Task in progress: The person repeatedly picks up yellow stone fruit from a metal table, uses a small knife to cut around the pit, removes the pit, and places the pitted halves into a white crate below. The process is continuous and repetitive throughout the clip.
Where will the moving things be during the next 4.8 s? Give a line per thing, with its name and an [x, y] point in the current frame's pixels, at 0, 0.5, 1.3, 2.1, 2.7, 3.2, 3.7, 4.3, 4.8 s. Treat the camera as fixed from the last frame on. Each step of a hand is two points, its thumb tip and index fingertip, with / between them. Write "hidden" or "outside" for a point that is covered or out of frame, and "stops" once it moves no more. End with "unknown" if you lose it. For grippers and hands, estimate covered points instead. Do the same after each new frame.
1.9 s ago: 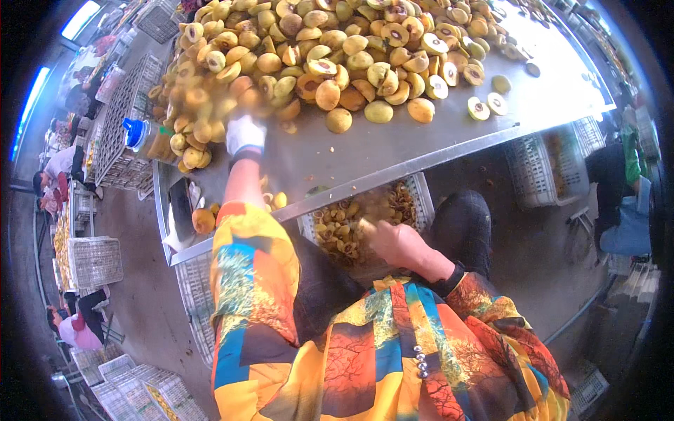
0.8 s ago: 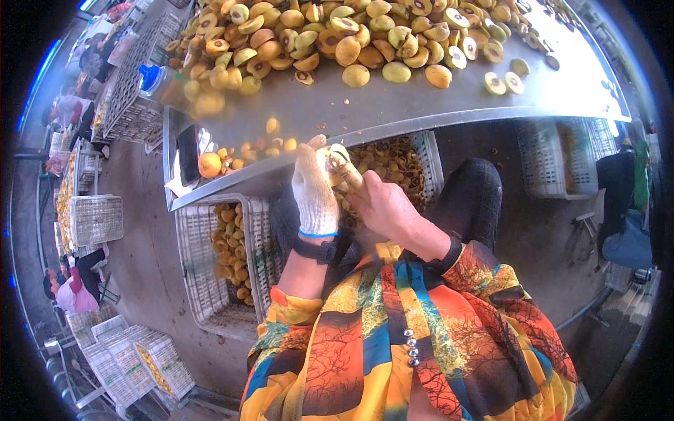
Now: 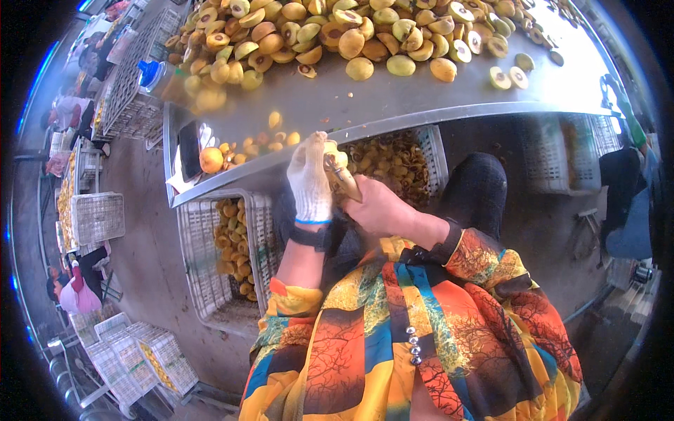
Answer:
wooden-handled pitting knife: [344, 179] [343, 176] [352, 194] [406, 151] [362, 86] [364, 113] [358, 152] [361, 176] [341, 185]
yellow peach half: [334, 159] [340, 152] [221, 202] hidden hidden hidden hidden hidden hidden
yellow peach half: hidden hidden hidden [364, 45] [338, 114] [344, 130] [344, 134] [355, 149] [298, 164]
yellow peach half: hidden hidden hidden [363, 66] [353, 104] [348, 101] stops
left hand: [314, 137]/[326, 139] [324, 125]/[336, 132] [205, 185]/[217, 187] [352, 55]/[353, 48] [326, 110]/[333, 99] [321, 111]/[337, 110] [319, 120]/[329, 117] [339, 122]/[348, 129] [265, 141]/[291, 140]
right hand: [348, 201]/[354, 196] [339, 206]/[344, 204] [362, 205]/[362, 195] [399, 170]/[410, 148] [355, 107]/[377, 97] [346, 133]/[353, 120] [358, 175]/[375, 168] [358, 197]/[364, 192] [351, 208]/[348, 216]

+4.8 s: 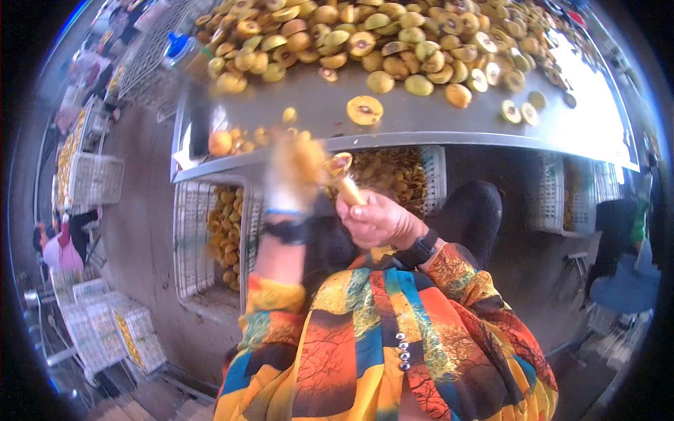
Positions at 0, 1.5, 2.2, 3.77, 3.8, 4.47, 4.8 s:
wooden-handled pitting knife: [347, 186] [375, 146] [373, 164] [356, 182] [354, 183] [344, 174] [348, 182]
yellow peach half: [364, 111] [341, 150] [352, 155] [353, 165] [351, 165] [341, 151] [348, 157]
left hand: [280, 133]/[304, 136] [310, 124]/[339, 127] [328, 140]/[344, 130] [335, 142]/[347, 143] [337, 142]/[350, 147] [340, 128]/[345, 132] [348, 128]/[359, 141]
right hand: [352, 210]/[348, 217] [367, 163]/[386, 160] [365, 185]/[379, 164] [359, 206]/[369, 196] [360, 208]/[369, 196] [343, 201]/[340, 198] [338, 208]/[345, 210]

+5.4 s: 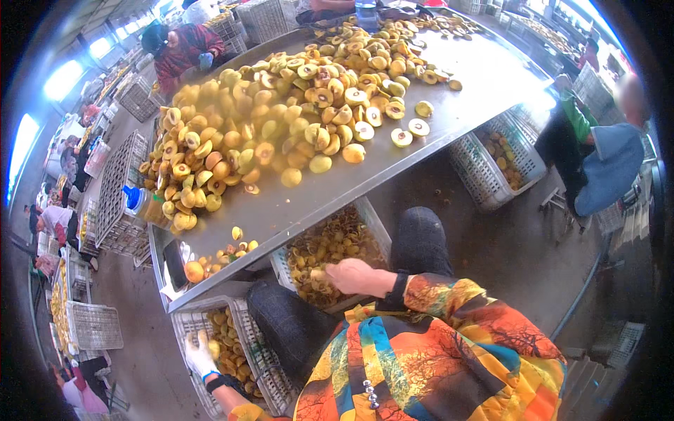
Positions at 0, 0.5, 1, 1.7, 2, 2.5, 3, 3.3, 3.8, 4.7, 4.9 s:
wooden-handled pitting knife: [319, 275] [361, 99] [348, 82] [309, 121] [280, 130] [373, 168] [381, 296] [382, 305] [372, 272] [322, 249] [326, 243]
yellow peach half: hidden hidden hidden hidden hidden [200, 332] [207, 362] [221, 353] [284, 305] [306, 264] [306, 258]
heap of peach halves: [279, 116] [275, 117] [297, 123] [280, 147] [266, 151] [266, 199] stops
left hand: [199, 332]/[190, 333] [237, 159]/[231, 147] [281, 115]/[276, 108] [280, 159]/[273, 148] [247, 185]/[232, 169] [175, 330]/[191, 315] [186, 365]/[197, 349] [196, 353]/[211, 338] [248, 295]/[281, 287] [268, 260]/[301, 249] [285, 264]/[293, 244]
right hand: [336, 281]/[335, 276] [360, 117]/[356, 108] [354, 99]/[353, 94] [320, 137]/[309, 115] [299, 129]/[280, 120] [364, 189]/[372, 183] [374, 318]/[383, 307] [379, 323]/[388, 314] [366, 295]/[370, 285] [313, 265]/[316, 274] [320, 251]/[319, 265]

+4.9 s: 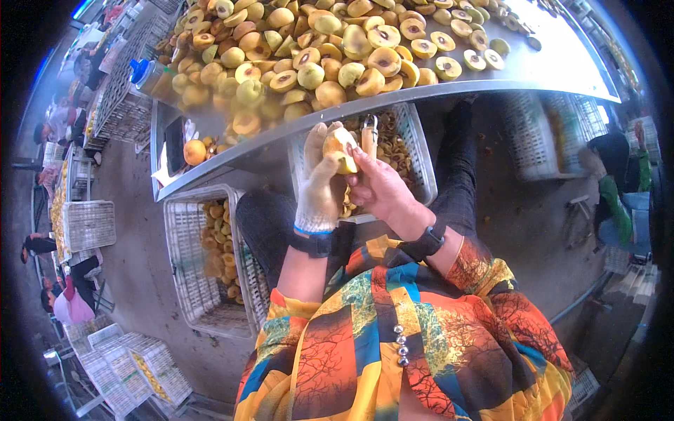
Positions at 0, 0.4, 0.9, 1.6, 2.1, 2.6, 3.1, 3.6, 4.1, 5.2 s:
wooden-handled pitting knife: [369, 139] [359, 149] [338, 192] [353, 162] [344, 173] [337, 181] [335, 182] [333, 184] [342, 184] [345, 176]
yellow peach half: [340, 151] [338, 178] [339, 182] [327, 161] [336, 168] [329, 171] [321, 161] [327, 162] [337, 152] hidden
left hand: [313, 149]/[327, 129] [304, 141]/[346, 161] [323, 148]/[347, 176] [296, 141]/[323, 143] [310, 150]/[323, 149] [313, 157]/[321, 156] [301, 152]/[315, 145] [312, 145]/[326, 150] [323, 138]/[332, 140] [193, 202]/[181, 204]
right hand: [358, 147]/[352, 164] [350, 170]/[354, 146] [360, 195]/[361, 185] [352, 178]/[371, 175] [346, 187]/[360, 192] [340, 191]/[346, 205] [334, 189]/[339, 209] [330, 192]/[336, 217] [340, 179]/[338, 208] [344, 197]/[360, 194]

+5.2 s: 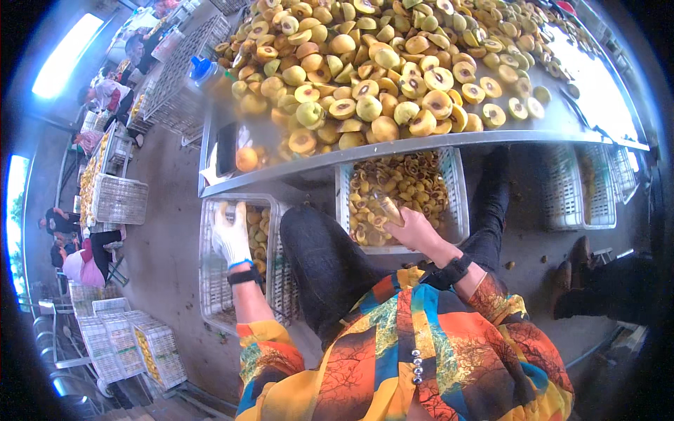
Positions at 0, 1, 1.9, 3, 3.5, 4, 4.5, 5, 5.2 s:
wooden-handled pitting knife: [388, 207] [396, 172] [380, 208] [383, 222] [382, 221] [382, 219] hidden hidden hidden
yellow peach half: hidden [375, 185] [377, 192] [381, 204] [384, 204] hidden hidden hidden hidden
left hand: [240, 206]/[227, 204] [378, 199]/[367, 166] [357, 177]/[369, 174] [371, 175]/[385, 188] [377, 174]/[388, 187] [238, 208]/[237, 208] [424, 195]/[408, 184] [467, 254]/[457, 235] [451, 265]/[441, 245]
right hand: [385, 226]/[399, 225] [381, 186]/[380, 182] [380, 228]/[397, 226] [382, 234]/[394, 239] [381, 230]/[382, 250] [380, 237]/[392, 241] [410, 216]/[418, 216] [443, 217]/[446, 219] [433, 214]/[434, 217]

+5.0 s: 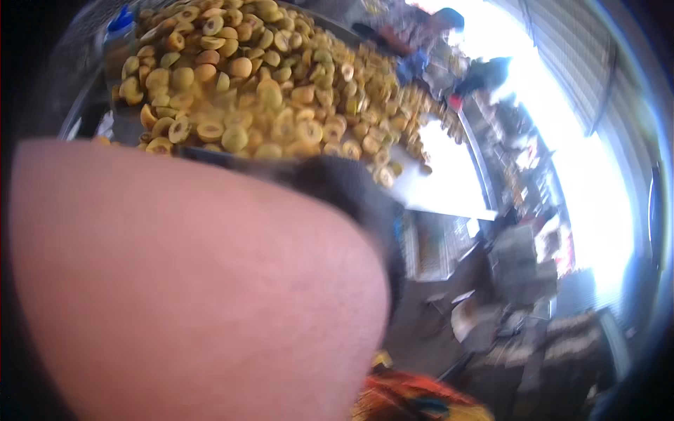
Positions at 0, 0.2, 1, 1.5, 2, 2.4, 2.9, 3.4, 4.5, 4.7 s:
wooden-handled pitting knife: hidden hidden [274, 245] [247, 206] [213, 252] [210, 247] [198, 258] [201, 268] [218, 248] [237, 247]
yellow peach half: hidden hidden [150, 131] [213, 231] [186, 235] [199, 237] [195, 239] [197, 243] [132, 255] [77, 322]
left hand: [307, 298]/[293, 280] [293, 310]/[279, 291] [161, 144]/[161, 141] [215, 215]/[219, 208] [156, 214]/[182, 214] [176, 221]/[189, 213] [177, 218]/[189, 220] [184, 220]/[198, 225] [109, 228]/[129, 238] [60, 308]/[68, 306]
right hand: [268, 263]/[271, 266] [258, 259]/[259, 263] [258, 258]/[262, 253] [236, 224]/[231, 219] [209, 267]/[227, 262] [209, 271]/[227, 267] [200, 281]/[217, 279] [196, 284]/[214, 284] [221, 268]/[220, 274] [230, 266]/[236, 268]

